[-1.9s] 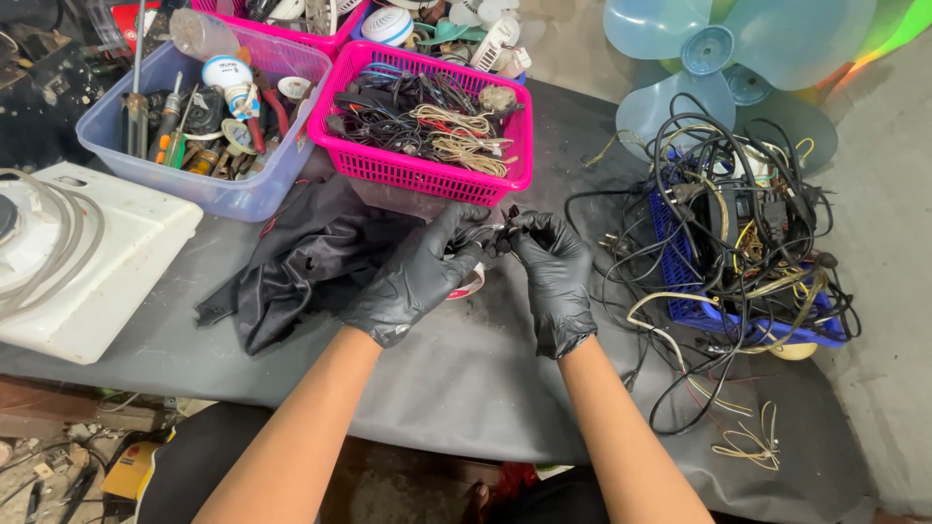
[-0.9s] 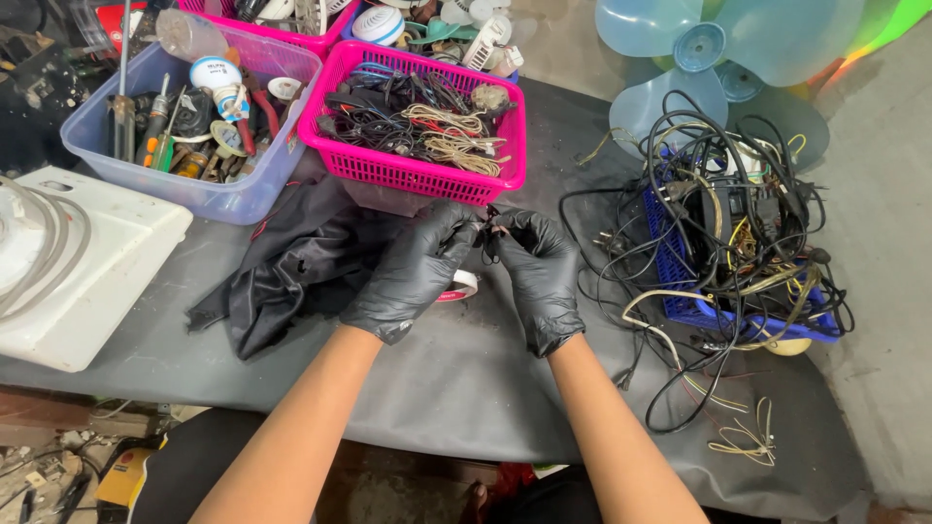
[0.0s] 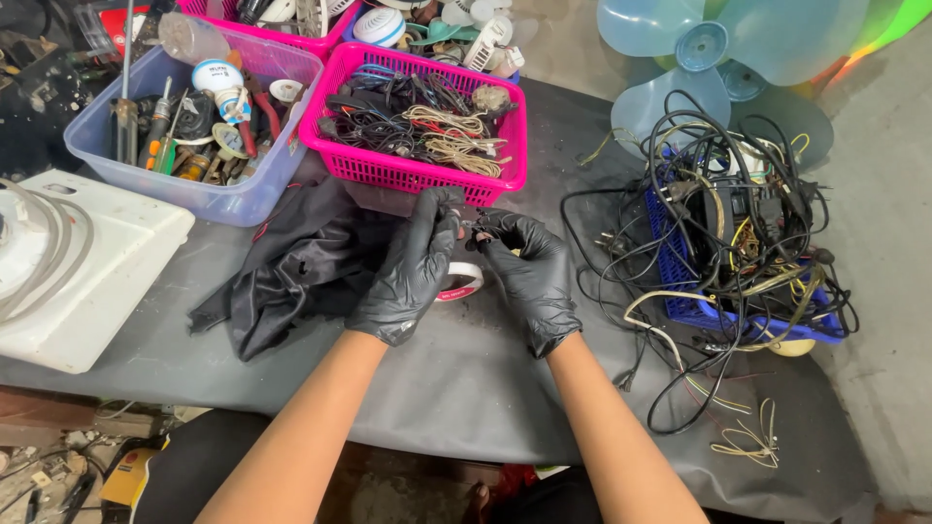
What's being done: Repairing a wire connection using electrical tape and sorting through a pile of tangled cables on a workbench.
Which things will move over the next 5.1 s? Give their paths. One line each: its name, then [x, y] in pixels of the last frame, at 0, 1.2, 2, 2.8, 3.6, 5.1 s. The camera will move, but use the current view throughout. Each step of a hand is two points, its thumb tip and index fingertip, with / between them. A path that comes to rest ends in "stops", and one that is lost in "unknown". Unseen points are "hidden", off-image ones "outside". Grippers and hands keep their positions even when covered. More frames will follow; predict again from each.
small black wire bundle: [469, 227] [477, 227] [475, 232] [469, 230] [534, 183] [419, 98]
white tape roll with red core: [457, 281] [457, 281] [457, 281] [457, 281] [455, 289] [446, 207]
left hand: [447, 223]/[455, 205] [463, 225]/[474, 227] [473, 231]/[480, 239] [457, 236]/[459, 234] [486, 284]/[465, 264] [432, 188]/[429, 200]
right hand: [472, 235]/[474, 232] [485, 233]/[489, 227] [477, 233]/[476, 225] [472, 238]/[479, 227] [533, 184]/[533, 182] [422, 120]/[405, 77]

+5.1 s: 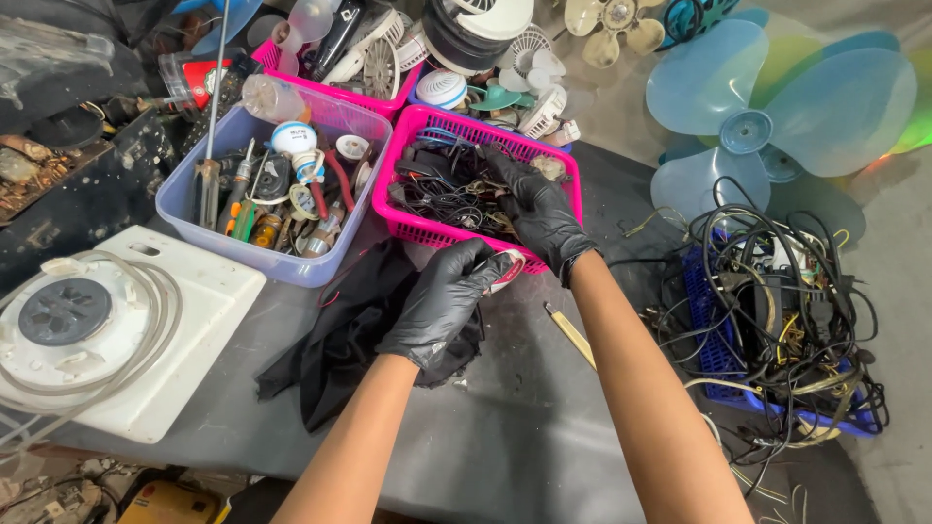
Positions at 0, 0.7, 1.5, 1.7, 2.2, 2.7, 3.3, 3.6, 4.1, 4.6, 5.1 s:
white tape roll with red core: [499, 271] [492, 269] [477, 293] [464, 300] [494, 296] [461, 297] stops
pile of tangled black cables: [772, 317] [772, 317] [772, 317] [772, 317] [772, 317] [772, 317] [813, 318] [809, 310] [799, 305] [812, 308] [771, 297]
left hand: [503, 267]/[499, 278] [477, 236]/[488, 269] [466, 241]/[472, 226] [464, 246]/[470, 238] [506, 292]/[508, 256] [589, 327]/[590, 273] [830, 397]/[846, 302] [876, 442]/[902, 318] [843, 393]/[834, 332] [810, 383]/[809, 326] [785, 362]/[788, 318]
right hand: [489, 192]/[478, 151] [500, 248]/[502, 222] [489, 283]/[484, 267] [472, 294]/[464, 273] [492, 290]/[489, 254] [610, 309]/[622, 264] [911, 325]/[918, 309] [839, 325]/[847, 324] [863, 341]/[846, 339] [920, 324]/[920, 305] [866, 341]/[885, 330]

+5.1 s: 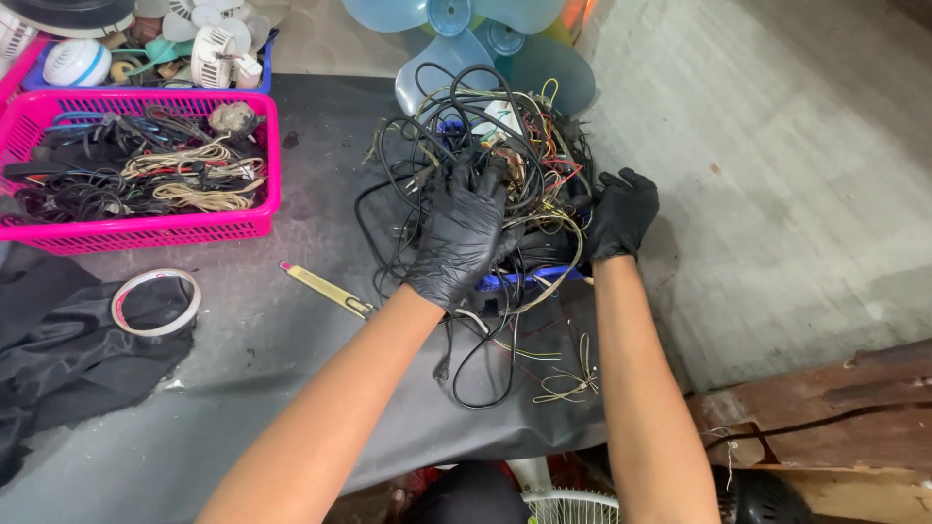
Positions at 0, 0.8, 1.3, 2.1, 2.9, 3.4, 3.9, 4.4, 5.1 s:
thin cream wire: hidden [578, 144] [527, 125] [351, 170] [224, 219] [206, 237] [196, 263] [203, 276] [203, 256]
pile of tangled black cables: [486, 178] [488, 179] [462, 183] [242, 243] stops
left hand: [514, 236]/[503, 192] [523, 241]/[513, 194] [532, 222]/[498, 149] [271, 196]/[284, 222] [187, 263]/[199, 247] [196, 254]/[190, 251] [217, 261]/[211, 257] [175, 259]/[177, 260] [189, 262]/[186, 254]
right hand: [610, 186]/[626, 170] [610, 144]/[603, 130] [546, 120]/[550, 120] [381, 148]/[387, 161] [249, 208]/[263, 212] [226, 229]/[238, 230] [180, 277]/[174, 238] [208, 286]/[202, 271] [183, 272]/[198, 242]

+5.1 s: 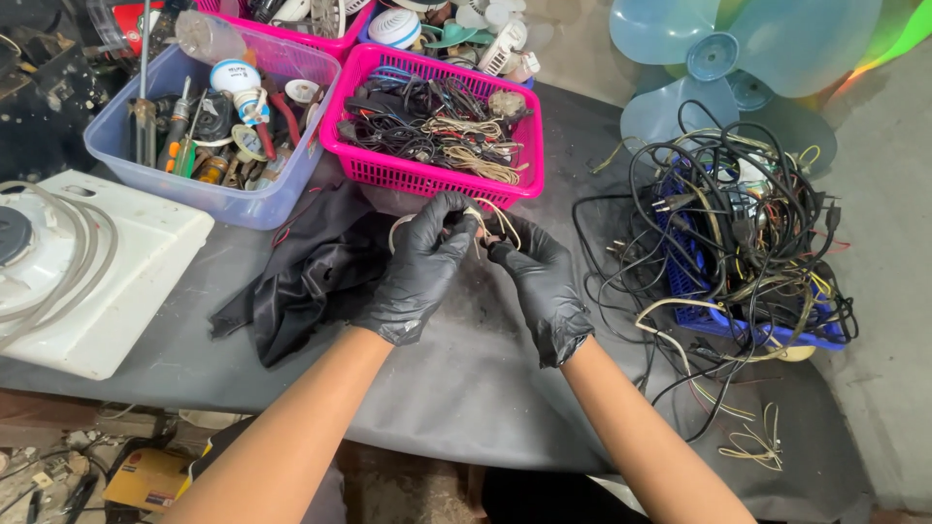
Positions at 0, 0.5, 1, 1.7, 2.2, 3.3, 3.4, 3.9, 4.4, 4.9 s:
white tape roll with red core: [406, 234] [406, 234] [406, 234] [406, 234] [406, 234] [406, 234] [406, 234] [417, 243] [417, 252] [473, 226]
thin cream wire: [492, 223] [499, 225] [498, 225] [496, 237] [490, 245] [480, 247] [474, 247] [408, 201] [419, 209] [442, 203]
left hand: [481, 224]/[483, 217] [480, 229]/[480, 219] [475, 225]/[474, 222] [490, 231]/[493, 233] [494, 243]/[509, 216] [476, 257]/[482, 239] [474, 246]/[477, 235] [385, 209]/[382, 210] [393, 220]/[392, 195] [435, 221]/[426, 190]
right hand: [473, 231]/[485, 210] [490, 234]/[497, 216] [485, 241]/[501, 201] [492, 249]/[498, 214] [491, 255]/[489, 230] [496, 256]/[497, 240] [487, 261]/[482, 240] [450, 265]/[433, 221] [415, 283]/[411, 263] [482, 222]/[489, 227]

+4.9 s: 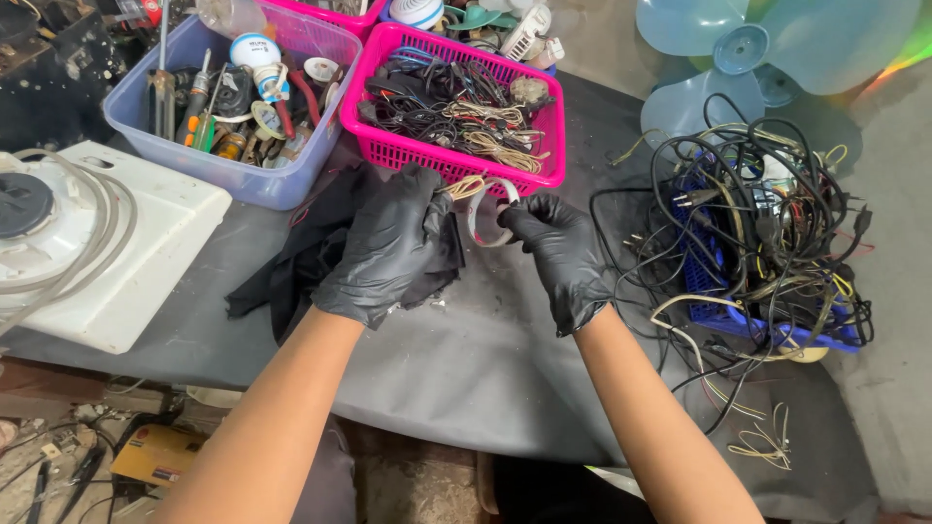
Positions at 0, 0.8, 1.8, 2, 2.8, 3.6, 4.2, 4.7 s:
white tape roll with red core: [492, 213] [527, 240] [523, 234] [524, 231] [523, 250] [510, 245] [500, 253] [496, 266]
thin cream wire: [460, 188] [502, 216] [479, 190] [480, 190] [510, 222] [503, 211] [488, 195] [492, 200]
left hand: [452, 207]/[445, 174] [499, 230]/[505, 239] [484, 203]/[488, 193] [485, 203]/[492, 194] [514, 236]/[509, 233] [499, 224]/[493, 215] [483, 218]/[474, 209] [491, 221]/[479, 213]
right hand: [502, 209]/[509, 214] [554, 215]/[537, 241] [526, 229]/[532, 227] [528, 228]/[531, 231] [536, 227]/[534, 219] [524, 233]/[520, 222] [492, 255]/[509, 222] [491, 255]/[498, 235]

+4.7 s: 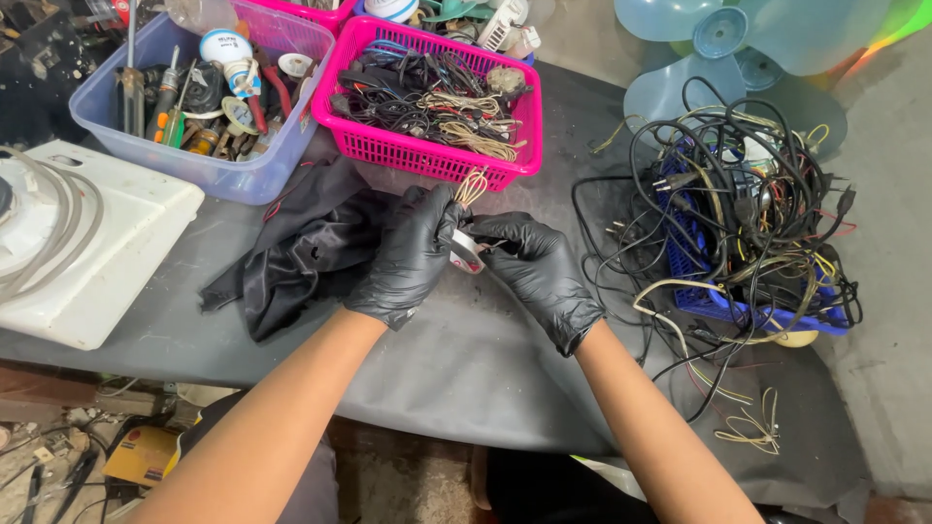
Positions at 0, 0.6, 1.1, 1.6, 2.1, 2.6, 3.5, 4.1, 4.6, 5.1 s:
white tape roll with red core: [465, 252] [463, 254] [465, 253] [467, 255] [469, 256] [480, 252] [492, 238] [500, 238] stops
thin cream wire: [469, 189] [471, 192] [470, 191] [473, 195] [477, 195] [486, 200] [489, 214] [482, 220] [484, 226] hidden
left hand: [468, 211]/[457, 204] [466, 212]/[460, 207] [468, 211]/[458, 211] [472, 218]/[464, 211] [476, 212]/[462, 224] [477, 221]/[472, 211] [480, 243]/[468, 233] [486, 239]/[470, 241] [487, 247]/[476, 234] [465, 256]/[477, 231]
right hand: [463, 242]/[470, 222] [485, 241]/[466, 249] [476, 231]/[473, 218] [474, 244]/[464, 237] [477, 247]/[470, 255] [508, 237]/[485, 249] [502, 227]/[498, 232] [499, 229]/[497, 234] [504, 232]/[501, 235] [506, 226]/[504, 230]

